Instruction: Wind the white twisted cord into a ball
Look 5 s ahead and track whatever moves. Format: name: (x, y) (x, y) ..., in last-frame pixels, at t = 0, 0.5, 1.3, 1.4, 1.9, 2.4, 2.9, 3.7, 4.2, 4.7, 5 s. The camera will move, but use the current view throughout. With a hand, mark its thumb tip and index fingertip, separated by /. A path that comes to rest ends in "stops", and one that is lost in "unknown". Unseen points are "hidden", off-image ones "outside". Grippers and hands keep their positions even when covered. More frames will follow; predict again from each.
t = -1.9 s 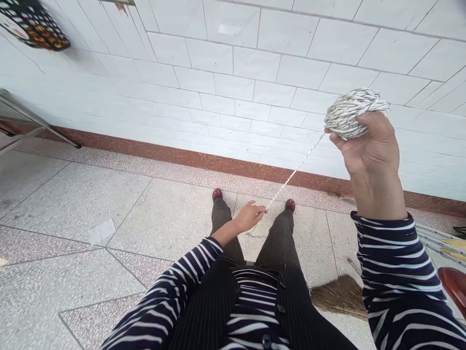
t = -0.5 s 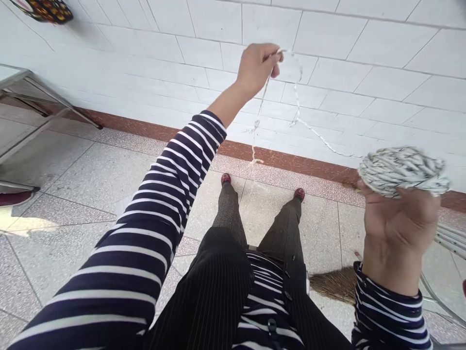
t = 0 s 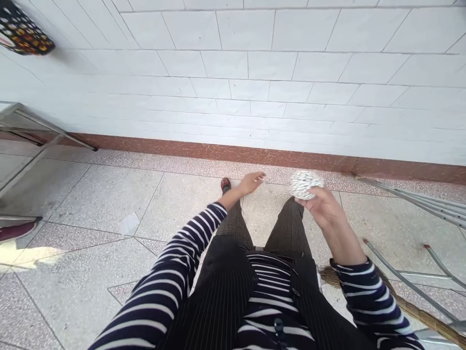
ball of white twisted cord: (307, 184) (291, 183) (287, 176) (284, 185) (284, 207) (280, 208) (303, 166) (337, 117) (300, 124) (288, 171) (279, 185)
right hand: (306, 188)/(307, 176) (290, 190)/(293, 170) (279, 183)/(287, 167) (277, 191)/(282, 175) (289, 211)/(281, 189) (284, 218)/(279, 178) (300, 177)/(306, 151) (315, 133)/(357, 95) (285, 143)/(304, 110) (283, 180)/(285, 163) (284, 192)/(281, 172)

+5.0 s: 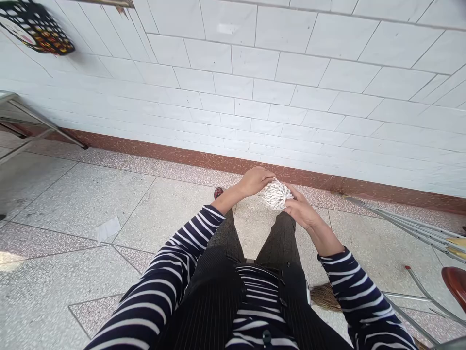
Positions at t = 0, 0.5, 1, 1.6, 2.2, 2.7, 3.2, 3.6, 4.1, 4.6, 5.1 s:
ball of white twisted cord: (276, 195) (301, 177) (314, 170) (367, 206) (372, 194) (384, 184) (292, 118) (359, 105) (330, 109) (326, 133) (294, 158)
left hand: (274, 179)/(274, 184) (271, 188)/(271, 193) (261, 192)/(264, 192) (233, 175)/(233, 177) (233, 169)/(236, 164) (228, 170)/(230, 166) (245, 189)/(249, 190) (242, 209)/(242, 214) (258, 185)/(260, 179) (267, 204)/(269, 210) (266, 198)/(267, 188)
right hand: (280, 202)/(278, 184) (305, 185)/(308, 160) (320, 176)/(320, 159) (383, 219)/(373, 192) (379, 202)/(380, 189) (393, 191)/(399, 172) (302, 131)/(312, 115) (364, 109)/(374, 102) (335, 119)/(341, 102) (316, 139)/(335, 126) (291, 161)/(298, 147)

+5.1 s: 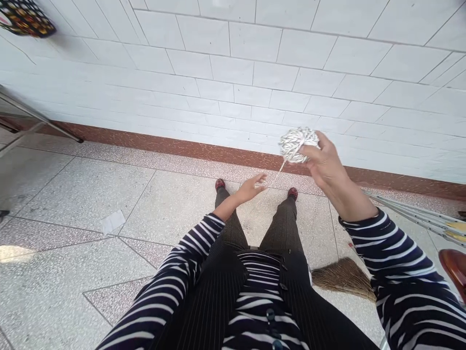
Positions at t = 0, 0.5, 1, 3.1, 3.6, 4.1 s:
ball of white twisted cord: (299, 145) (309, 130) (282, 173) hidden hidden (340, 112)
left hand: (268, 188)/(269, 178) (279, 176)/(279, 184) (270, 190)/(267, 201) (257, 191)/(254, 197) (255, 199)/(254, 203) (265, 187)/(265, 177)
right hand: (295, 148)/(303, 134) (302, 134)/(314, 122) (279, 183)/(280, 167) unknown

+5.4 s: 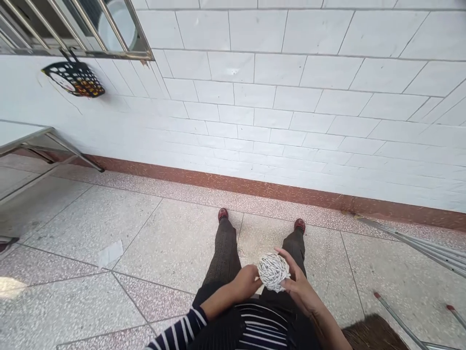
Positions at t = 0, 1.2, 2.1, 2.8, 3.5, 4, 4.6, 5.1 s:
ball of white twisted cord: (273, 271) (278, 268) (301, 248) (297, 256) (296, 254) (304, 248) (294, 242) (316, 216)
right hand: (279, 282)/(274, 252) (286, 283)/(277, 252) (309, 254)/(304, 232) (309, 268)/(298, 235) (305, 267)/(298, 236) (311, 254)/(305, 236) (304, 250)/(297, 227) (327, 220)/(322, 207)

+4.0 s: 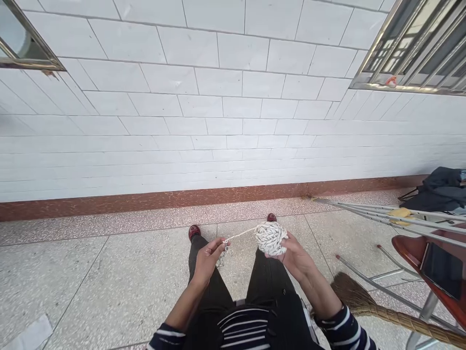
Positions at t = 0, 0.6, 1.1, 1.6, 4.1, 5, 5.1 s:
ball of white twisted cord: (271, 239) (261, 237) (274, 208) (267, 208) (243, 212) (266, 152) (264, 152)
left hand: (226, 244)/(227, 242) (229, 245)/(230, 247) (234, 238)/(234, 229) (226, 224)/(231, 218) (252, 220)/(254, 218) unknown
right hand: (277, 242)/(271, 228) (269, 241)/(262, 222) (281, 209)/(277, 198) (273, 210)/(270, 198) (246, 215)/(243, 198) (271, 160)/(275, 153) (269, 159)/(274, 152)

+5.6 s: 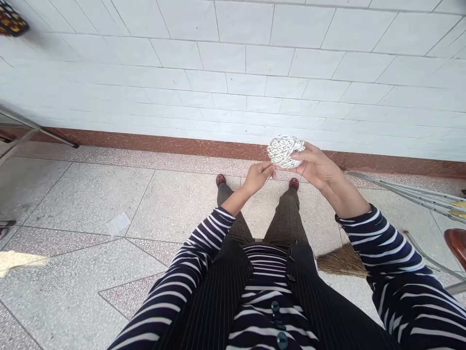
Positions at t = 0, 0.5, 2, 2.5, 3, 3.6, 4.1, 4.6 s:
ball of white twisted cord: (285, 152) (286, 172) (382, 75) (382, 61) (383, 47) (312, 120) (289, 180) (289, 181)
left hand: (277, 166)/(277, 175) (272, 194)/(269, 199) (261, 180)/(261, 184) (243, 176)/(245, 182) (254, 166)/(255, 163) (272, 188)/(273, 193) (261, 177)/(261, 188) (274, 187)/(270, 196)
right hand: (289, 156)/(289, 146) (282, 181)/(289, 165) (385, 92)/(392, 50) unknown

